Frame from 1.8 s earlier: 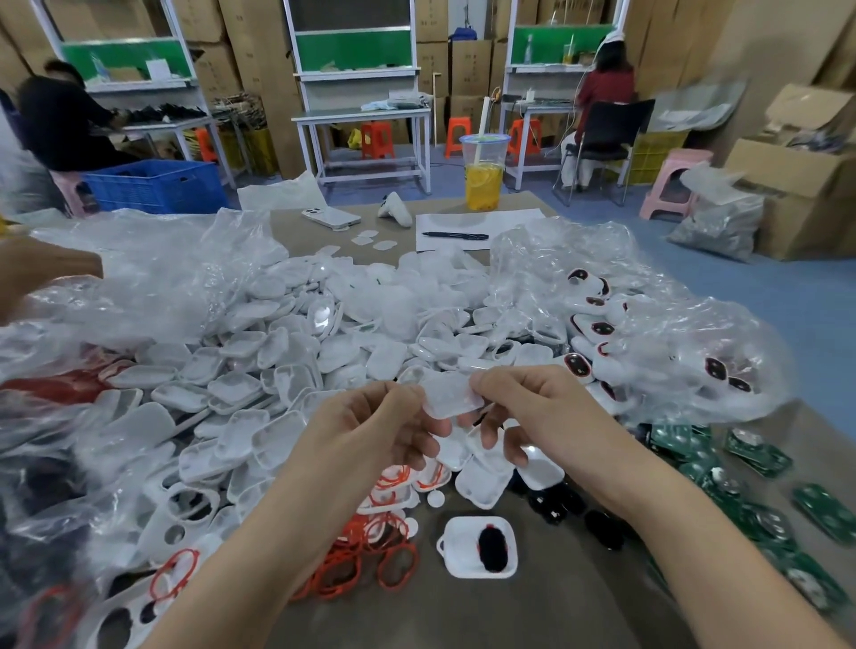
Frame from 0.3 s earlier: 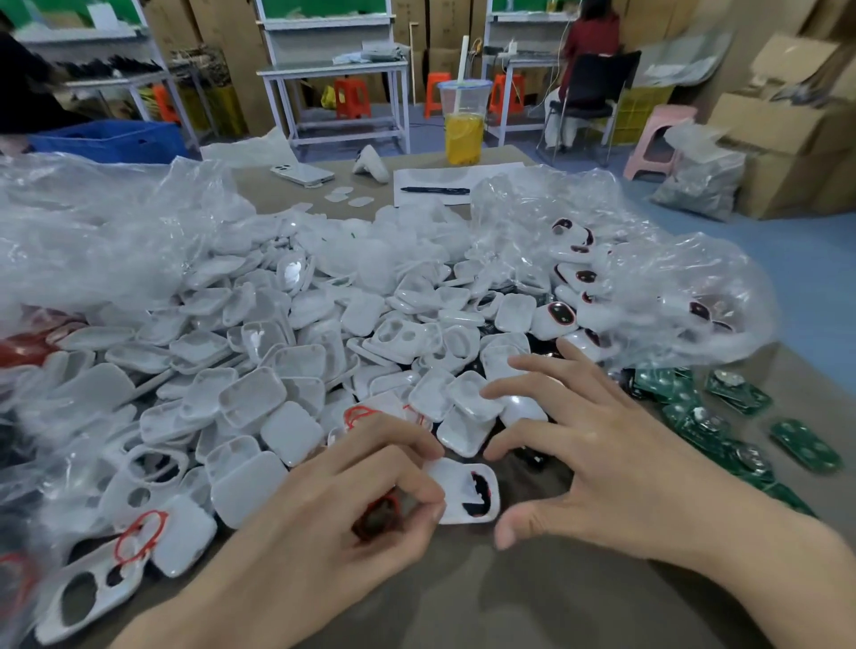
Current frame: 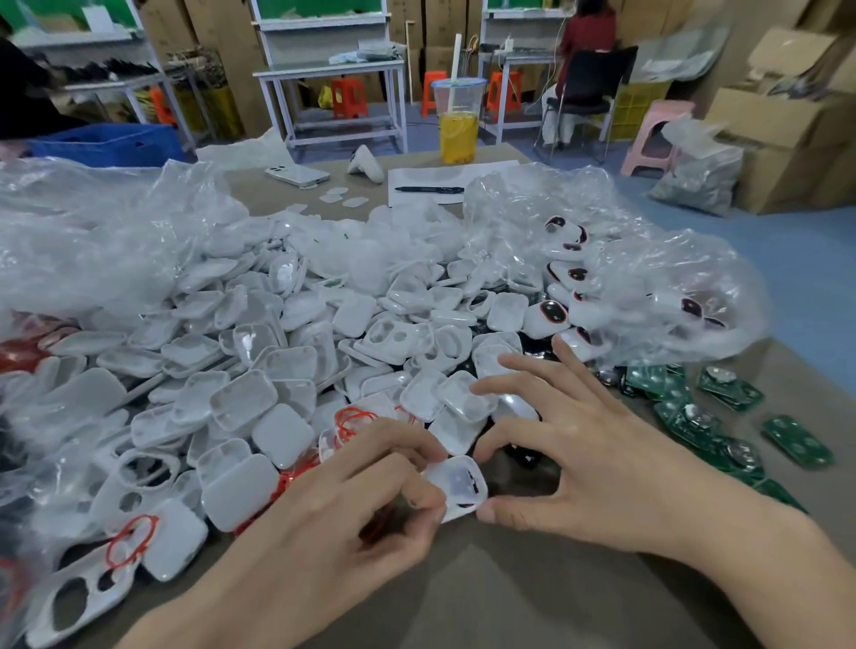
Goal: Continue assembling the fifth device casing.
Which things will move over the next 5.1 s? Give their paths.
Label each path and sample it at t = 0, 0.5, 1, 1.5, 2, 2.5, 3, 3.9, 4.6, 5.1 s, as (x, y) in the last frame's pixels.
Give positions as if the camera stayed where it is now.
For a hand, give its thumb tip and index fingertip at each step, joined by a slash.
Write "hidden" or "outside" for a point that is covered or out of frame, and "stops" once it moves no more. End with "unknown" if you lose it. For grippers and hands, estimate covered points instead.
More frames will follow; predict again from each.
left hand: (433, 507)/(426, 513) (434, 493)/(422, 504) (442, 504)/(426, 510) (455, 530)/(451, 535) (424, 501)/(425, 519) (436, 535)/(449, 534) (442, 529)/(451, 528) (442, 512)/(450, 514) (434, 505)/(443, 506) (404, 470)/(410, 430)
right hand: (471, 512)/(470, 463) (459, 530)/(452, 461) (462, 548)/(468, 459) (463, 521)/(478, 495) (470, 527)/(487, 506) (471, 532)/(490, 507) (469, 523)/(486, 511) (469, 529)/(470, 503) (468, 530)/(471, 496) (456, 356)/(438, 329)

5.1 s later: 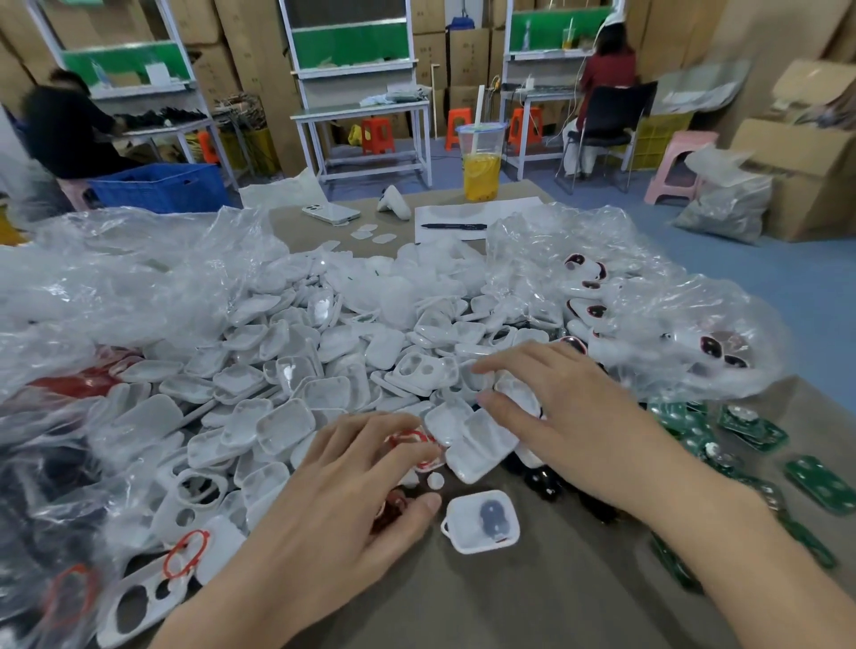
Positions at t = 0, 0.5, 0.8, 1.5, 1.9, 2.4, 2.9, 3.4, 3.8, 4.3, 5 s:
white plastic casing piece: hidden hidden hidden (366, 421) (347, 398) (332, 393) (341, 405) (342, 443) hidden hidden hidden
left hand: (432, 498)/(437, 460) (419, 484)/(428, 461) (431, 501)/(433, 462) (380, 434)/(374, 412) (358, 421)/(365, 400) (345, 407)/(352, 397) (354, 420)/(352, 427) (345, 451)/(327, 451) (362, 434)/(350, 435) (341, 448)/(350, 423) (353, 430)/(356, 404)
right hand: (480, 392)/(463, 365) (446, 396)/(438, 357) (453, 396)/(450, 376) (486, 383)/(475, 360) (494, 383)/(474, 347) (495, 373)/(479, 337) (505, 372)/(489, 339) (506, 371)/(492, 350) (485, 418)/(484, 403) (607, 426)/(598, 405) (648, 416)/(640, 386)

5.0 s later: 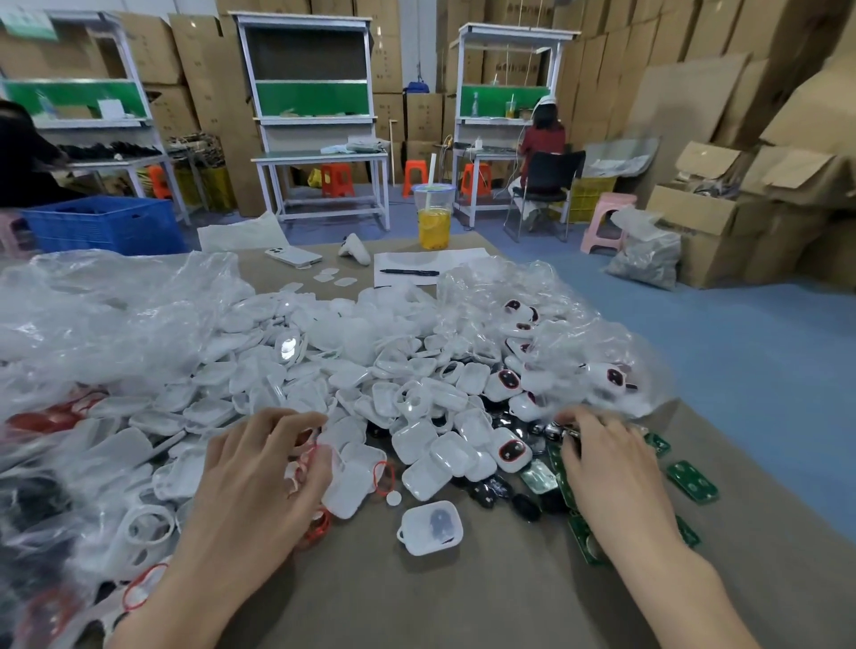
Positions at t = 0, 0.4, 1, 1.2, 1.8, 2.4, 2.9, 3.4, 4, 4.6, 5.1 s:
green circuit board with coin battery: hidden (474, 414) (403, 432) (402, 433) (407, 405) (398, 426) (400, 433) (436, 384) (414, 395) (411, 405) (412, 414)
left hand: (322, 451)/(324, 430) (365, 425)/(375, 408) (377, 425)/(389, 409) (378, 427)/(388, 412) (392, 429)/(393, 416) (379, 414)/(385, 420) (390, 417)/(389, 447) (296, 339)/(316, 304) (417, 407)/(406, 383) (405, 430)/(413, 386) (410, 440)/(413, 402)
right hand: (566, 433)/(561, 409) (463, 423)/(453, 391) (421, 422)/(391, 405) (422, 421)/(396, 413) (403, 411)/(395, 408) (397, 416)/(392, 413) (395, 429)/(387, 423) (434, 381)/(436, 377) (413, 406)/(430, 412) (426, 379)/(407, 376) (430, 396)/(424, 395)

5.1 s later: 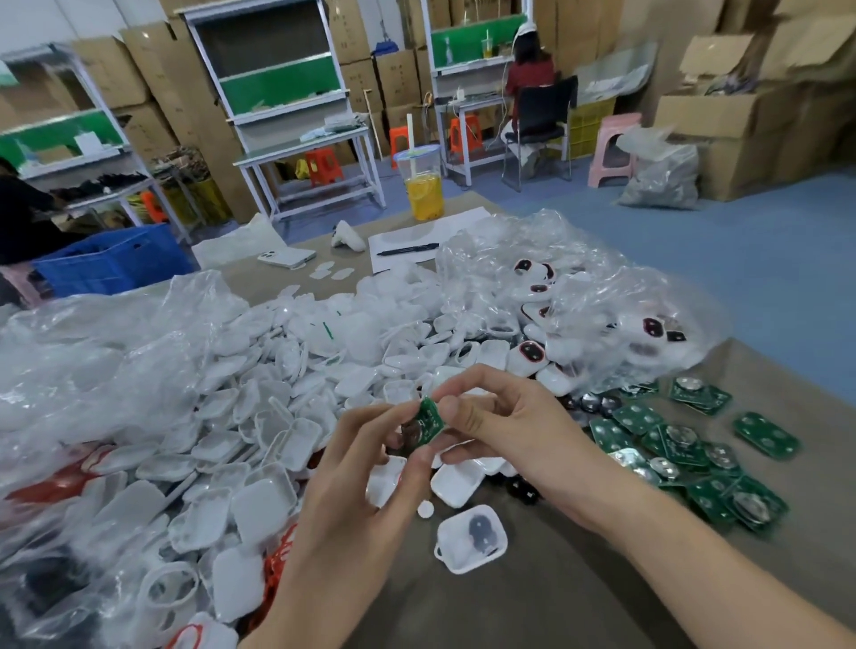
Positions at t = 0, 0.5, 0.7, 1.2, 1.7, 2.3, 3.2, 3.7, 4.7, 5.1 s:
green circuit board with coin battery: (423, 424) (425, 430) (424, 430) (421, 429) (442, 525) (467, 534) stops
left hand: (426, 454)/(423, 408) (428, 452)/(429, 412) (429, 455)/(429, 413) (425, 454)/(425, 420) (440, 551)/(450, 516) (467, 561)/(479, 534) (476, 556)/(487, 527) (476, 551)/(487, 532) (465, 569)/(471, 560) (464, 570)/(461, 566)
right hand: (439, 401)/(432, 401) (440, 402)/(437, 402) (438, 401)/(435, 402) (439, 397)/(434, 402) (498, 536)/(485, 478) (494, 559)/(475, 509) (491, 564)/(476, 510) (491, 565)/(482, 529) (497, 562)/(498, 562) (495, 563)/(493, 550)

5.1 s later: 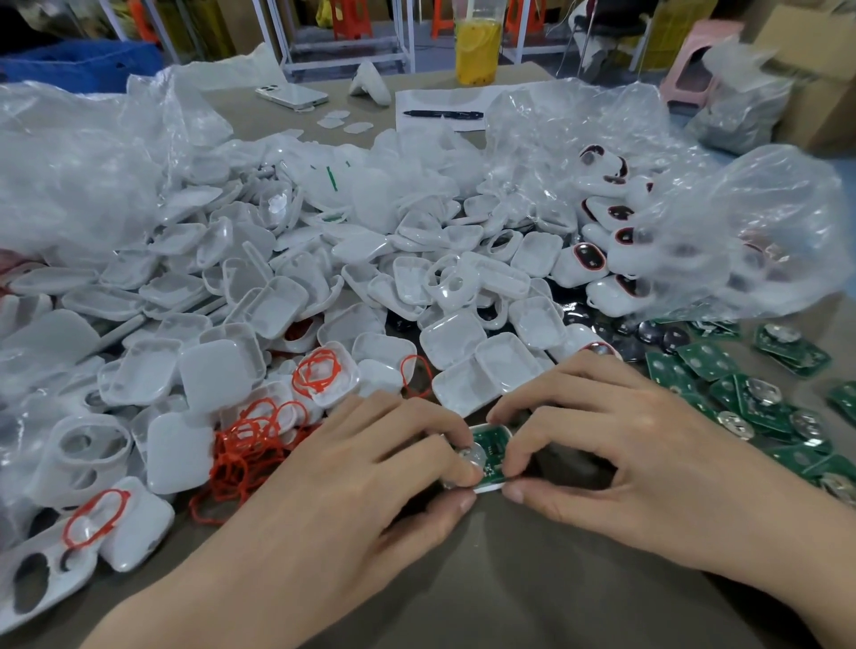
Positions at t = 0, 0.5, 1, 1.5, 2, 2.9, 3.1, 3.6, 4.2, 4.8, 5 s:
right hand: (508, 494)/(506, 478) (505, 479)/(506, 462) (503, 481)/(500, 458) (502, 515)/(491, 439) (504, 514)/(489, 437) (505, 510)/(491, 424) (505, 512)/(492, 424) (506, 516)/(489, 426) (501, 508)/(493, 474) (498, 504)/(503, 489) (496, 503)/(497, 478)

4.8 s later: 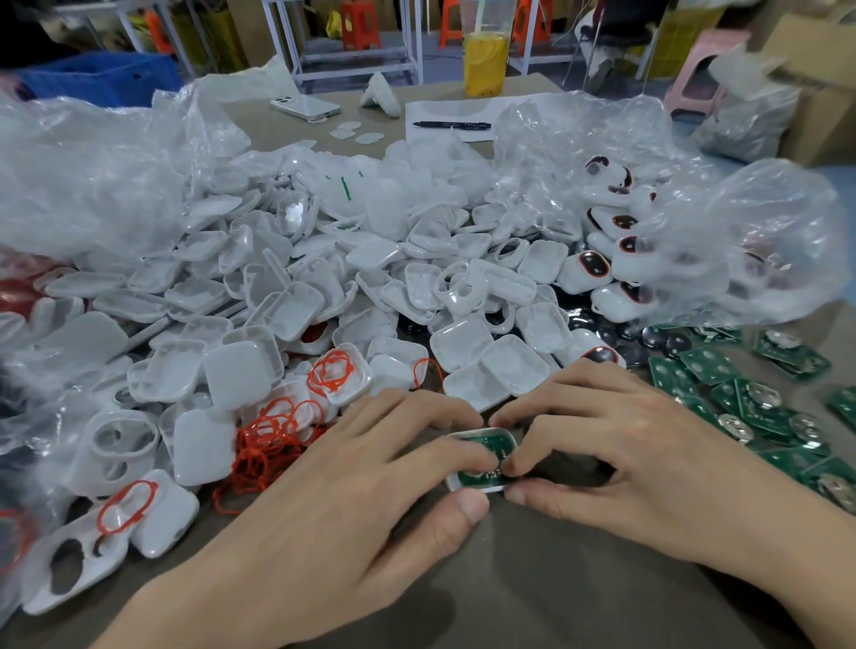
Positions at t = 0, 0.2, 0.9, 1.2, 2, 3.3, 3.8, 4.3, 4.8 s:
white casing back cover: hidden hidden hidden hidden (493, 275) (423, 346) (447, 354) (456, 388) (400, 385)
left hand: (477, 485)/(489, 464) (478, 486)/(488, 468) (484, 486)/(495, 458) (420, 405)/(435, 386) (377, 343)/(396, 311) (381, 336)/(412, 319) (459, 384)/(449, 309) (452, 413)/(470, 357) (410, 421)/(414, 375)
right hand: (506, 498)/(510, 485) (504, 497)/(505, 474) (547, 299)/(518, 301) (490, 311)/(480, 270) (492, 312)/(499, 254) (440, 350)/(444, 323) (441, 362)/(448, 353) (440, 390)/(426, 368) (495, 489)/(486, 441)

